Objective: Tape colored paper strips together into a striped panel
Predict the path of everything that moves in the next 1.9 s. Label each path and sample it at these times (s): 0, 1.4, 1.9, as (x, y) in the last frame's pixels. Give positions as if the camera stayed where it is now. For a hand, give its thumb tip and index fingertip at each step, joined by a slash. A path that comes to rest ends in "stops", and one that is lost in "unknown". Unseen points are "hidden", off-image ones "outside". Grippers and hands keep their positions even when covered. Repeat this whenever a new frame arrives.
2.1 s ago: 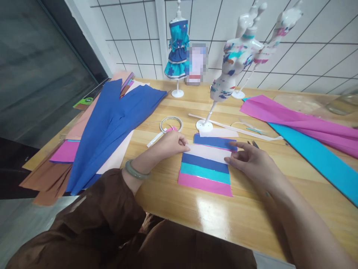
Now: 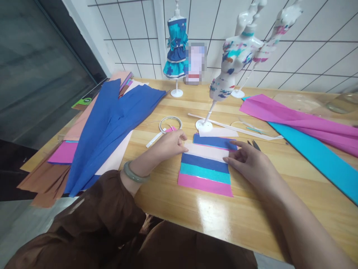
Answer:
left hand: (188, 150)/(186, 142) (191, 140)/(192, 137) (189, 142)/(187, 140)
right hand: (226, 157)/(229, 143) (214, 169)/(203, 152) (223, 163)/(213, 149)

